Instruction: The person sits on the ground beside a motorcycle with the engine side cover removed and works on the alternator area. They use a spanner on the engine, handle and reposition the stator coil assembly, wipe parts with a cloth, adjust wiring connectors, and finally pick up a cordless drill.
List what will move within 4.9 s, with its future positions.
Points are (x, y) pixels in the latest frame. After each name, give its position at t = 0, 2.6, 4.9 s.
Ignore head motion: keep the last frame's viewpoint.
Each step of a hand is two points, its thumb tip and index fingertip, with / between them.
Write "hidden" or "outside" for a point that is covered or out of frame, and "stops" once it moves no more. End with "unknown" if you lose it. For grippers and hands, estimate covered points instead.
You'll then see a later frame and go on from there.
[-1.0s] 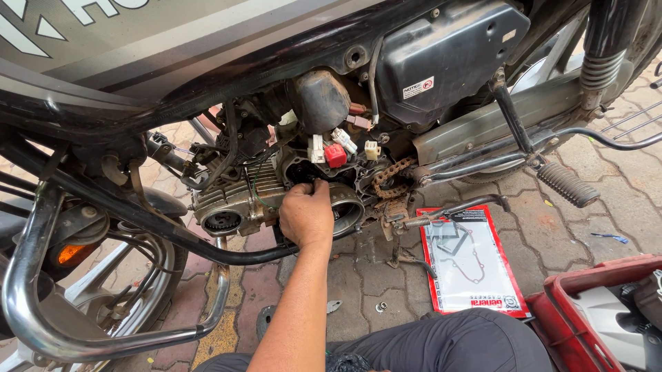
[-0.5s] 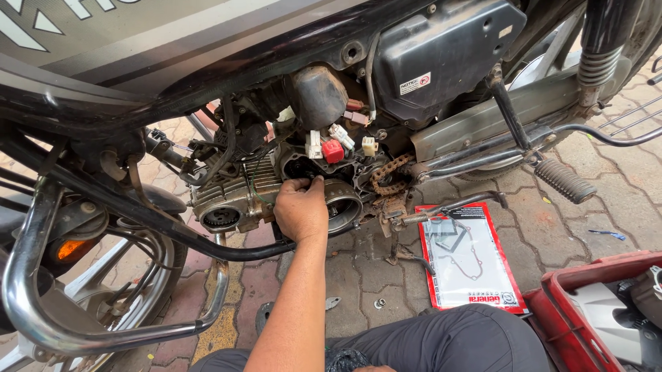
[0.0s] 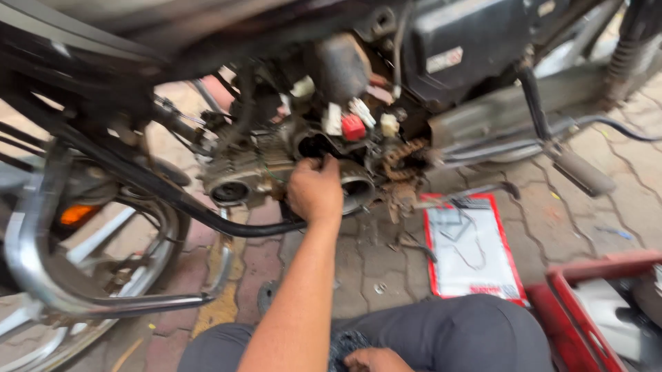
T-handle socket spanner: hidden (408, 260) (388, 245)
left hand: (330, 154)/(324, 163) (368, 208)/(390, 216) (380, 226)/(404, 244)

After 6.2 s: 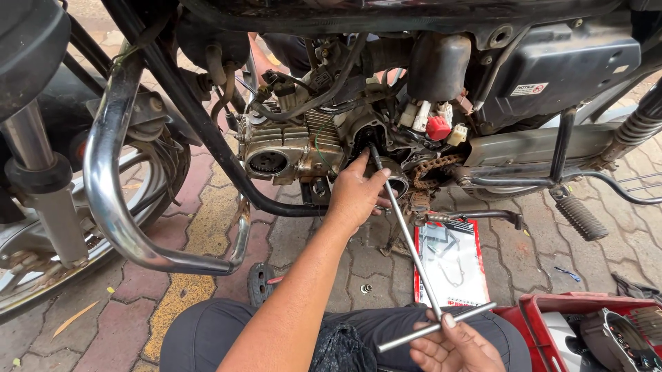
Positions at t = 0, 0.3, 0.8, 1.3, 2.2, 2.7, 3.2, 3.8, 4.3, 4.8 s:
T-handle socket spanner: (410, 244) (408, 244) (412, 241) (415, 238) (404, 237) (404, 237) (408, 238) (412, 230) stops
left hand: (386, 172)/(368, 150) (387, 173)/(366, 149) (432, 265)/(446, 282) (433, 254)/(443, 274) (421, 264)/(434, 278) (444, 323)/(421, 356) (396, 270)/(411, 290) (403, 260)/(456, 253) (428, 284)/(452, 267) (431, 294)/(447, 269)
right hand: (453, 321)/(432, 318) (451, 321)/(429, 318) (470, 321)/(444, 314) (498, 333)/(484, 308) (455, 299)/(430, 308) (456, 297)/(425, 314) (458, 306)/(479, 281) (432, 300)/(430, 242) (434, 297)/(428, 245) (434, 304)/(425, 248)

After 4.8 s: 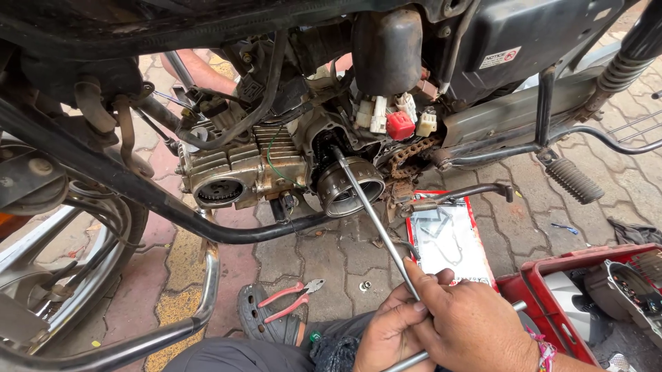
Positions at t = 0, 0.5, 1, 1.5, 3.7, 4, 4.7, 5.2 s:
T-handle socket spanner: (385, 236) (392, 241) (553, 306) hidden hidden hidden hidden hidden
small metal nut: (365, 285) (365, 285) (365, 285) (365, 285) hidden hidden (335, 334) (377, 327)
left hand: (421, 305)/(434, 272) (423, 301)/(435, 277) (346, 196)/(330, 214) (346, 191)/(343, 200) unknown
right hand: (426, 316)/(406, 254) (427, 316)/(413, 260) (623, 345)/(617, 313) (608, 348)/(611, 328) (359, 285)/(365, 279) (340, 285)/(351, 281) (333, 340)/(333, 321) (378, 334)/(381, 315)

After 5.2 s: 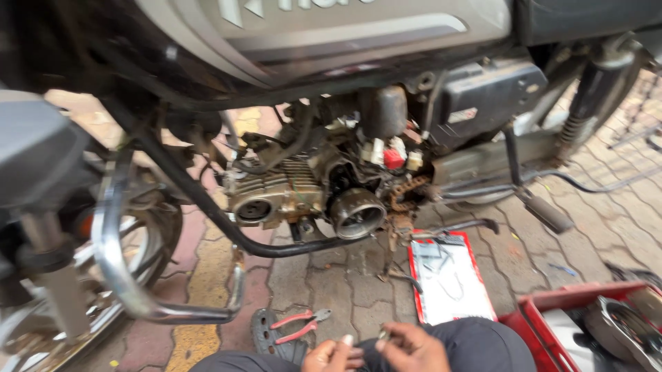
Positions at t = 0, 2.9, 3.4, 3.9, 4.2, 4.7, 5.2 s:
small metal nut: (384, 335) hidden hidden (357, 342) (368, 344) (380, 327) (374, 298)
dark metal bar tool: hidden hidden (654, 114) (544, 238) (488, 301) outside outside

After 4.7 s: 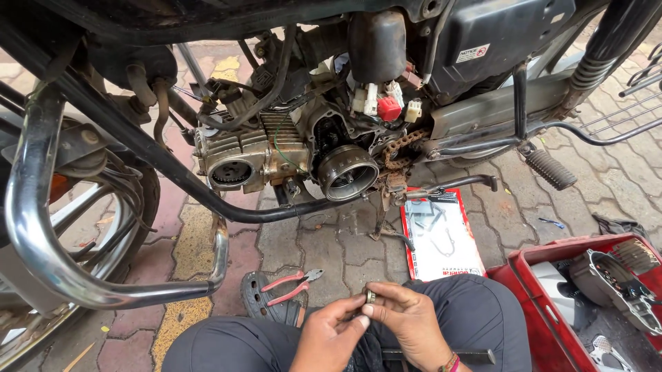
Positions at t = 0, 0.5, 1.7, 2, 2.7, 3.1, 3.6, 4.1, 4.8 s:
small metal nut: (370, 297) (365, 266) (352, 197) (349, 182) hidden hidden (351, 182) stops
left hand: (364, 320)/(364, 297) (330, 333)/(328, 319) (341, 338)/(337, 322) stops
right hand: (370, 309)/(368, 287) (368, 271)/(365, 255) (352, 178)/(348, 183) (361, 177)/(342, 191) (354, 175)/(345, 193) (357, 174)/(344, 193) (358, 173)/(345, 188) (356, 174)/(340, 191) (359, 176)/(341, 192)

